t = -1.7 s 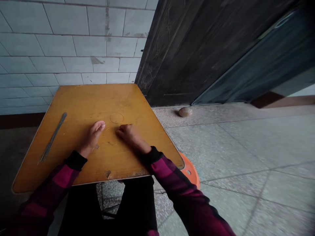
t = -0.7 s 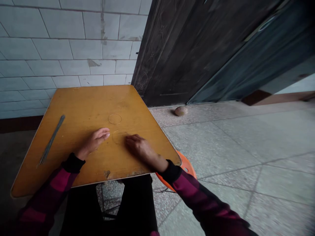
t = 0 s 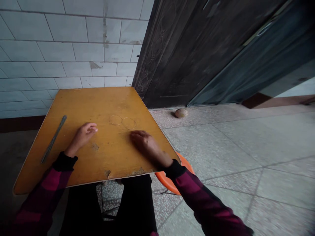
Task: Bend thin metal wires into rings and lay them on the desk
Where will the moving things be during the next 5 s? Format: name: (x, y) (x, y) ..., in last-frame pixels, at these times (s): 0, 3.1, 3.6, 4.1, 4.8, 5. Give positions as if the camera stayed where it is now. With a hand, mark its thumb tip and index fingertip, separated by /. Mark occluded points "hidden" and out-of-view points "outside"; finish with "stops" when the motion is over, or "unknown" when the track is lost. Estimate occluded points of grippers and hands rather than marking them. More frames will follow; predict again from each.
thin metal wire: hidden (74, 126) (107, 127) (109, 127) (110, 132) (109, 138)
left hand: (96, 130)/(96, 127) (68, 135)/(68, 138) (105, 133)/(108, 133) (99, 125)/(101, 123) (98, 124)/(99, 125) (98, 125)/(99, 126)
right hand: (134, 137)/(131, 134) (119, 160)/(114, 153) (115, 123)/(115, 123) (115, 126)/(115, 125) (122, 126)/(121, 123) (121, 125)/(120, 123)

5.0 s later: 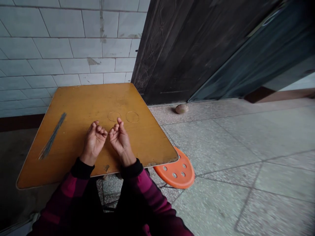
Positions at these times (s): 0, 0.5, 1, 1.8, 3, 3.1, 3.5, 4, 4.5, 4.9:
thin metal wire: (108, 134) (108, 145) (110, 151) (111, 147) (109, 143) stops
left hand: (96, 121)/(97, 123) (98, 125)/(98, 132) (102, 131)/(102, 140) (105, 131)/(103, 140) (108, 135)/(108, 141) (108, 135)/(109, 141) (108, 136)/(108, 142) (107, 138)/(109, 143) (107, 135)/(106, 138) (108, 135)/(108, 138)
right hand: (119, 121)/(118, 120) (118, 125)/(114, 129) (118, 126)/(120, 140) (121, 129)/(123, 142) (115, 133)/(124, 141) (114, 133)/(124, 141) (113, 134)/(124, 141) (112, 135)/(122, 142) (111, 125)/(114, 136) (109, 126)/(111, 137)

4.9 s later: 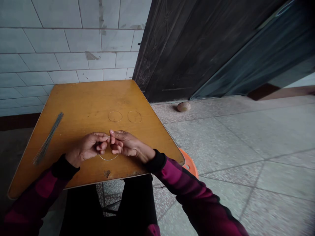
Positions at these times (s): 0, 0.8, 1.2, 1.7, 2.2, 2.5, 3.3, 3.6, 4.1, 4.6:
thin metal wire: (108, 148) (107, 135) (107, 139) (107, 146) (107, 137) (107, 139) (104, 130) (105, 139) (104, 142) (105, 136)
left hand: (108, 138)/(108, 141) (100, 133)/(104, 130) (101, 132)/(103, 135) (103, 138)/(104, 142) (103, 133)/(102, 135) (102, 135)/(101, 137) (97, 129)/(94, 132) (98, 132)/(93, 137) (99, 136)/(94, 139) (98, 132)/(95, 136)
right hand: (110, 128)/(112, 140) (115, 123)/(114, 131) (112, 127)/(111, 134) (108, 132)/(109, 140) (101, 148)/(106, 121) (102, 149)/(102, 127) (104, 146)/(110, 118) (107, 155)/(105, 123) (107, 159)/(102, 127) (108, 154)/(107, 121)

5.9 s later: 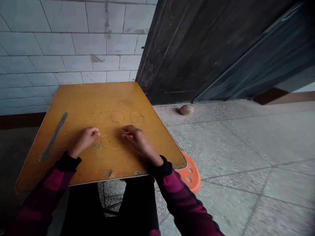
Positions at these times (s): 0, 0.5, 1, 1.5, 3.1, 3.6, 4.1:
thin metal wire: (109, 142) (111, 145) (103, 126) (103, 121) stops
left hand: (101, 135)/(100, 133) (108, 150)/(106, 137) (105, 131)/(104, 123) (101, 144)/(100, 134) unknown
right hand: (123, 136)/(121, 130) (107, 166)/(113, 147) (116, 162)/(118, 147) (118, 162)/(117, 151) (122, 162)/(117, 159) (122, 162)/(117, 160) (123, 158)/(120, 151)

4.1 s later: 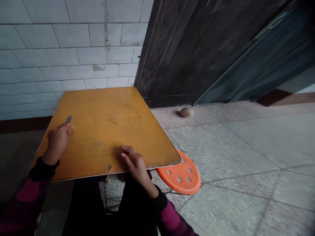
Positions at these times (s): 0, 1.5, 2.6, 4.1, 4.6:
thin metal wire: hidden (102, 130) (109, 144) (109, 140) (109, 139)
right hand: (121, 153)/(118, 147) (113, 138)/(115, 133) (130, 129)/(127, 137) (119, 129)/(125, 141) (116, 131)/(125, 141)

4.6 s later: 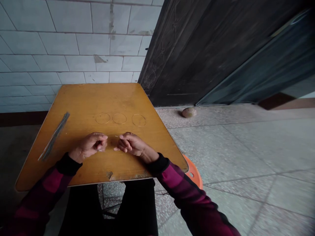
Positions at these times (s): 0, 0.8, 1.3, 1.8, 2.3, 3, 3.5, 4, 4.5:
thin metal wire: (111, 144) (112, 146) (112, 148) (112, 146) (112, 147) (112, 138) (113, 139) (113, 135) (110, 139)
left hand: (108, 138)/(101, 145) (112, 141)/(111, 148) (111, 142)/(112, 148) (110, 142)/(109, 145) (110, 139)/(108, 142) (108, 132)/(108, 134) (108, 134)/(107, 135) (104, 131)/(105, 132) (103, 132)/(102, 133)
right hand: (119, 135)/(129, 147) (116, 138)/(127, 148) (115, 140)/(127, 149) (118, 132)/(116, 143) (117, 131)/(112, 139) (105, 154)/(112, 120) (106, 152)/(110, 126) (107, 153)/(117, 119) (112, 158)/(114, 121)

